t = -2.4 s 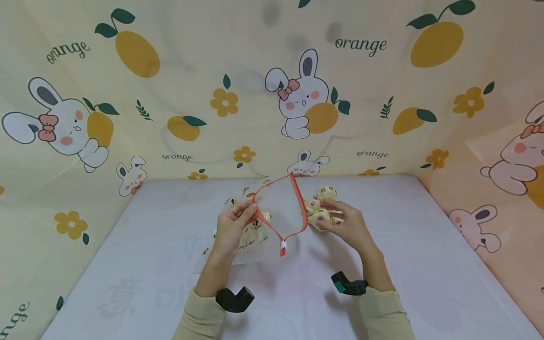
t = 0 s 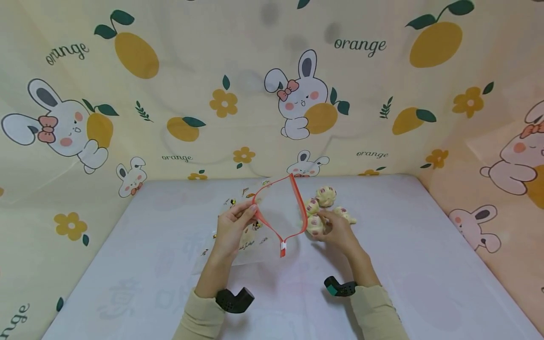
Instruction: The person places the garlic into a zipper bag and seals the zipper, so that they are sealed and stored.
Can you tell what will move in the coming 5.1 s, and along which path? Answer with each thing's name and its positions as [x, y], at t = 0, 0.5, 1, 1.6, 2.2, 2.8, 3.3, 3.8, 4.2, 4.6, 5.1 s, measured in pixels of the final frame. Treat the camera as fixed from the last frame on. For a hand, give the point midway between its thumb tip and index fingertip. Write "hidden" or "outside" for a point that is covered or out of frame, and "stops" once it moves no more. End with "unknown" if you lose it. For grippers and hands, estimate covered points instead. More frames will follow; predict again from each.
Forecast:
cream garlic bulb with purple marks: [315, 226] [315, 225] [315, 225] [316, 224] [316, 220] [318, 216] [319, 214] [323, 211] [326, 209] [325, 207] [319, 208]
right hand: [320, 224] [321, 224] [321, 225] [322, 222] [323, 219] [325, 216] [326, 214] [330, 210] [333, 208] [333, 206] [326, 208]

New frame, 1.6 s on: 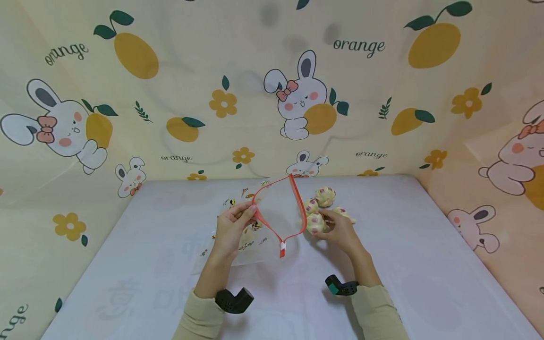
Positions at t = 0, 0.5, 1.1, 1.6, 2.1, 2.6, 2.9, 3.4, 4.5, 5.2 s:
cream garlic bulb with purple marks: [315, 224] [316, 220] [318, 216] [318, 214] [322, 211] [325, 209] [324, 207] [318, 208] [295, 218] [288, 218]
right hand: [321, 222] [322, 219] [324, 216] [325, 214] [329, 211] [332, 208] [332, 207] [325, 208] [301, 219] [305, 217]

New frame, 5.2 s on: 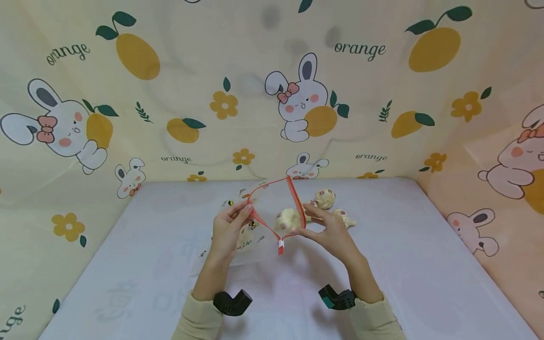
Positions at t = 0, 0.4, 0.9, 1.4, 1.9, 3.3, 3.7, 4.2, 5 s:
cream garlic bulb with purple marks: [288, 220] [261, 228] stops
cream garlic bulb with purple marks: [343, 218] [343, 218] [343, 218] [340, 219] [339, 220] [341, 217] [340, 214] [335, 209] [328, 207]
right hand: [305, 218] [316, 215] [334, 213] [343, 216] [343, 219] [348, 217] [346, 213] [342, 210] [334, 208]

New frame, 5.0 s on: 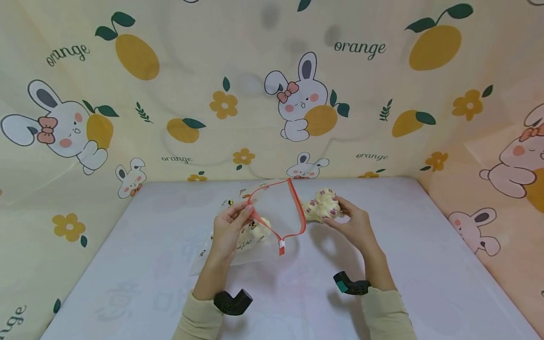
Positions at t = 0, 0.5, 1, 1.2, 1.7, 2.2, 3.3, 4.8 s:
cream garlic bulb with purple marks: [328, 207] [324, 205] [319, 206] [317, 207] [311, 209] [303, 211] [290, 217] [262, 224]
left hand: [256, 205] [257, 205] [257, 206] [257, 206] [257, 206] [257, 205] [257, 205] [240, 197]
right hand: [334, 208] [330, 207] [325, 207] [323, 207] [317, 210] [310, 213] [297, 218] [317, 210]

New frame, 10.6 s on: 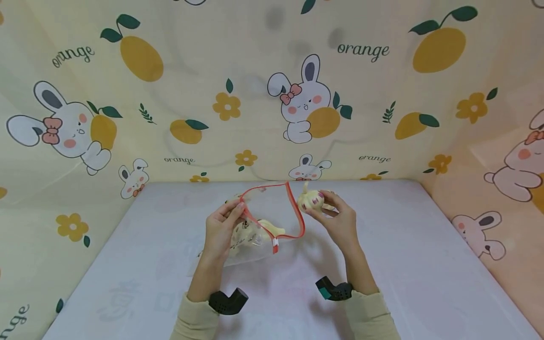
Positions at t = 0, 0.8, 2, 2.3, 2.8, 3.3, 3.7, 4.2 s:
cream garlic bulb with purple marks: [310, 201] [302, 205] [288, 213] [281, 215] stops
right hand: [318, 201] [310, 205] [291, 215] [288, 215] [299, 213] [310, 209] [315, 205] [321, 200]

